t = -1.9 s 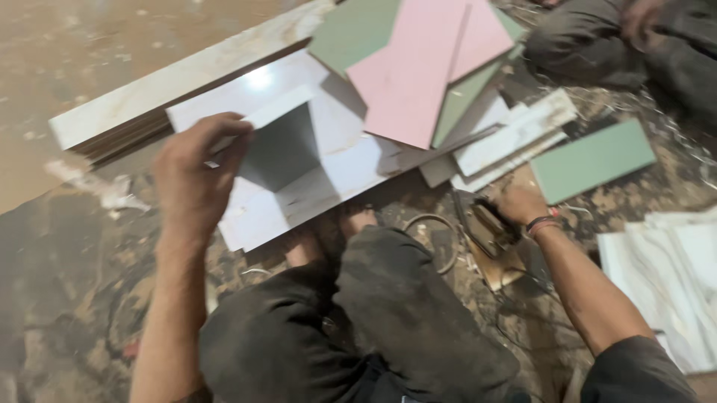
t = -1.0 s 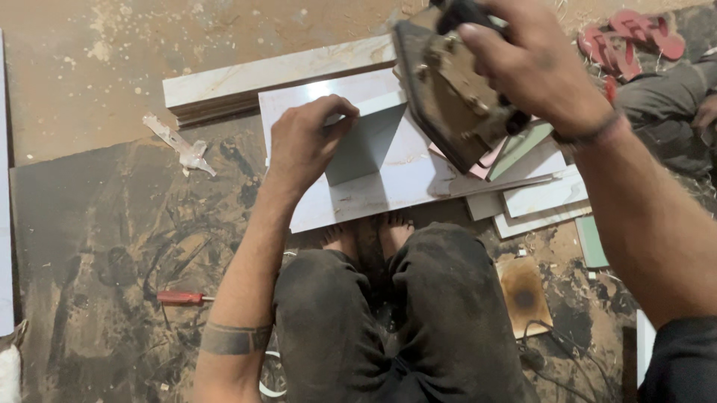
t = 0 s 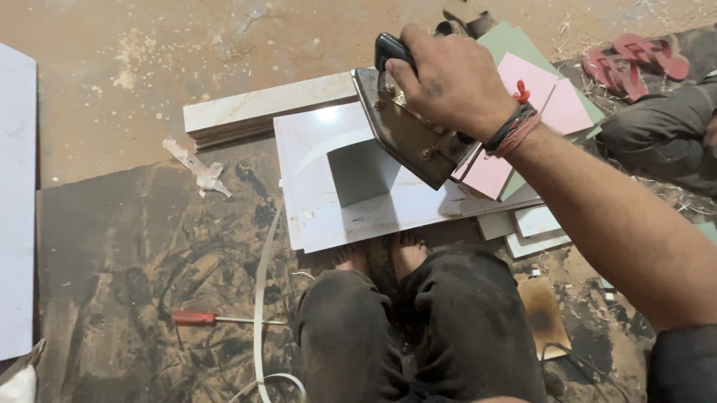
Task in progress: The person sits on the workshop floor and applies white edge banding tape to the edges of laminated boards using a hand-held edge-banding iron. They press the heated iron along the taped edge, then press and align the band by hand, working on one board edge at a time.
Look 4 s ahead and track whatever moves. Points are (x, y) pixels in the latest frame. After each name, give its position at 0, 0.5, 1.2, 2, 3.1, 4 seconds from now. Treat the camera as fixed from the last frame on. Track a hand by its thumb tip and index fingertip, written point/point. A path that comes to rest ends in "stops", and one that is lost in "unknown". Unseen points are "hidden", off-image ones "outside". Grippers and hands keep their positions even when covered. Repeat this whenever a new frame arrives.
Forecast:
grey-green laminated board: (363, 169) (356, 168) (377, 169) (390, 167) (387, 166) (383, 165)
white edge banding tape: (336, 142) (344, 134) (350, 142) (341, 151) (353, 137) (353, 131)
left hand: (464, 356)/(489, 332) (331, 152)/(326, 135) (356, 143)/(347, 134) unknown

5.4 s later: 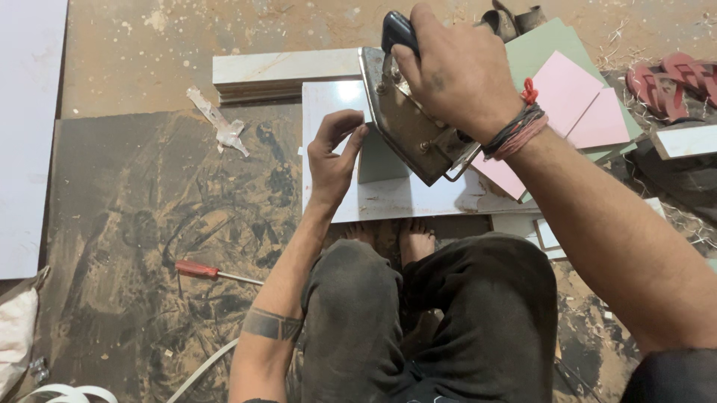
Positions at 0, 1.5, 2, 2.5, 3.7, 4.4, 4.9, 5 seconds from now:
metal clothes iron with black handle: (412, 112) (582, 298) stops
grey-green laminated board: (381, 159) (417, 154) (415, 151) (409, 149) (383, 151) (417, 153) stops
white edge banding tape: (356, 125) (399, 127) (411, 124) (428, 119) (381, 131) (424, 124) stops
left hand: (366, 129)/(360, 115) (356, 137)/(348, 130) (376, 138)/(372, 128) (422, 79)/(405, 77) (499, 174)/(489, 112) (411, 152)/(406, 98) stops
right hand: (398, 50)/(423, 32) (506, 227)/(515, 208) (443, 123)/(444, 115) (415, 142)/(422, 123) (420, 159)/(427, 126) (448, 133)/(436, 120) (462, 111)/(436, 118) (460, 113)/(432, 117)

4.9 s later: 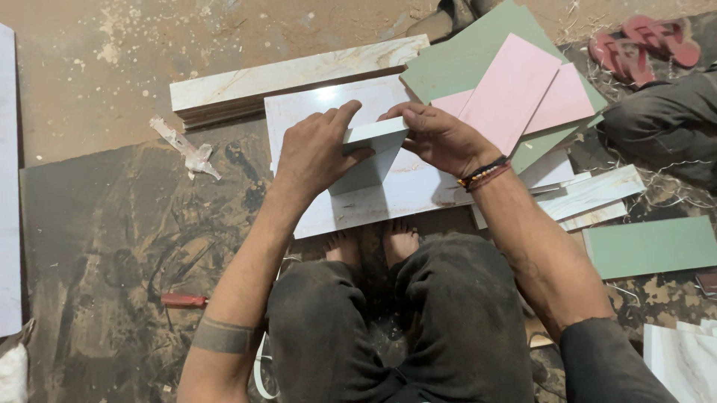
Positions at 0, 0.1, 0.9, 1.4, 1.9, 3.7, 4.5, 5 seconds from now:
grey-green laminated board: (370, 160) (369, 160) (369, 159) (372, 160) (375, 159) (355, 186) (368, 183) (372, 178)
white edge banding tape: (373, 130) (373, 132) (372, 126) (378, 127) (376, 131) (352, 187) (402, 170) (367, 171)
left hand: (369, 156)/(355, 106) (368, 156)/(355, 106) (369, 154)/(355, 110) (369, 156)/(354, 117) (370, 154)/(359, 103) (472, 366)/(507, 309) (370, 200)/(378, 177) (300, 189)/(299, 181)
right hand: (408, 113)/(386, 121) (407, 115)/(382, 120) (413, 112)/(422, 115) (415, 115)/(422, 121) (411, 141)/(420, 155) (430, 166)/(424, 156) (427, 168)/(422, 147) (423, 169)/(421, 149)

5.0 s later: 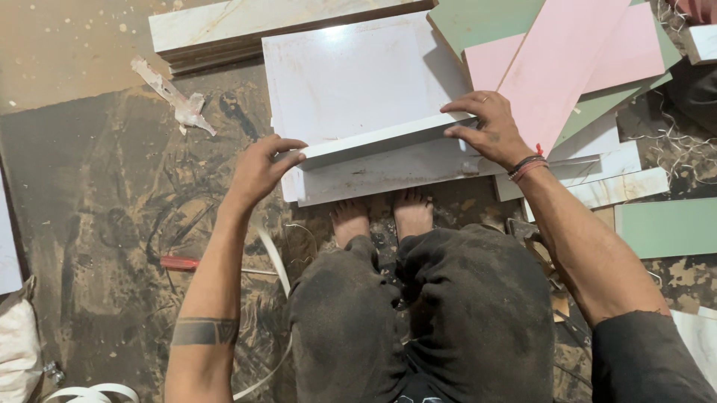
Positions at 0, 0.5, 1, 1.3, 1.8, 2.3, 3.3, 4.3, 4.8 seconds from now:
metal clothes iron with black handle: (527, 237) (527, 237) (527, 237) (544, 260) (532, 188) (470, 108) (444, 115) (481, 110) (349, 136)
grey-green laminated board: (387, 143) (397, 141) (406, 139) (404, 137) (401, 137) (399, 139) (398, 140) (387, 141) (341, 154)
white edge banding tape: (381, 134) (395, 129) (415, 125) (416, 123) (409, 126) (409, 125) (404, 126) (387, 131) (335, 145)
left hand: (303, 154)/(303, 144) (356, 151)/(354, 129) (392, 137)/(394, 129) (391, 136)/(392, 129) (392, 137)/(391, 132) (392, 135)/(391, 131) (389, 137)/(387, 133) (318, 154)/(317, 149) (315, 154)/(313, 146)
right hand: (446, 134)/(446, 110) (445, 127)/(445, 115) (555, 137)/(559, 132) (540, 243)/(548, 238) (539, 162)/(534, 163) (476, 74)/(487, 81) (453, 81)/(471, 79) (502, 64)/(520, 67) (370, 102)/(386, 96)

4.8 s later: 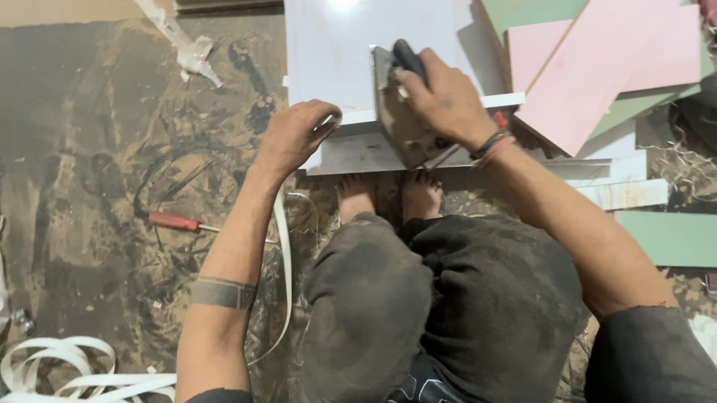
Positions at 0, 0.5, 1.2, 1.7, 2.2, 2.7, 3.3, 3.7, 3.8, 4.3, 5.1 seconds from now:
metal clothes iron with black handle: (406, 106) (328, 118) (428, 107) (398, 110) (383, 114) (475, 103) (337, 116) (323, 119) (321, 118) (326, 119) (424, 108)
grey-green laminated board: (364, 128) (421, 117) (385, 123) (374, 126) (355, 129) (402, 123) (425, 119) (433, 118) (434, 118) (430, 118) (384, 127)
white edge banding tape: (358, 116) (310, 123) (369, 100) (346, 119) (339, 117) (374, 115) (311, 123) (314, 124) (314, 125) (308, 126) (362, 117)
left hand: (336, 124)/(335, 115) (304, 124)/(301, 119) (354, 97)/(343, 91) (310, 130)/(305, 117) (324, 123)/(317, 108) (317, 123)/(312, 109) (305, 128)/(301, 117) (310, 120)/(305, 121) (311, 121)/(307, 121) (312, 121)/(306, 119) (315, 130)/(311, 115)
right hand: (406, 75)/(421, 71) (328, 84)/(349, 84) (444, 76)/(464, 73) (412, 77)/(423, 73) (387, 87)/(402, 80) (492, 67)/(505, 72) (342, 85)/(362, 85) (330, 84)/(354, 84) (331, 84)/(354, 83) (333, 84)/(354, 84) (430, 79)/(444, 76)

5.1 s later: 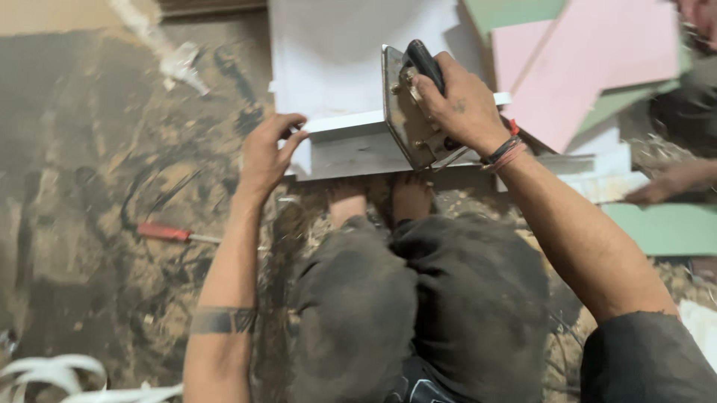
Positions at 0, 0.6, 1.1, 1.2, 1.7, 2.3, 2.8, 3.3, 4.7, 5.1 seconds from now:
metal clothes iron with black handle: (414, 109) (542, 168) (537, 252) (535, 249) (531, 259) stops
grey-green laminated board: (375, 129) (398, 126) (388, 128) (389, 125) (388, 127) (392, 126) (388, 129) (407, 122) (398, 122) (389, 103)
white edge banding tape: (353, 120) (398, 112) (388, 113) (390, 113) (379, 115) (364, 122) (372, 124) (431, 111) (425, 109) (397, 50)
left hand: (306, 134)/(301, 119) (298, 133)/(295, 119) (294, 135)/(291, 123) (293, 134)/(291, 123) (299, 132)/(302, 128) (313, 128)/(308, 103) (351, 145)/(332, 103) (349, 142)/(327, 123) (329, 142)/(329, 109) (364, 86)/(351, 46)
right hand: (419, 79)/(434, 75) (544, 157)/(543, 154) (532, 245)/(535, 234) (530, 240)/(540, 232) (443, 81)/(448, 49) (364, 89)/(369, 75) (402, 89)/(414, 104) (348, 97)/(371, 110) (356, 127)/(332, 90) (404, 110)/(407, 79)

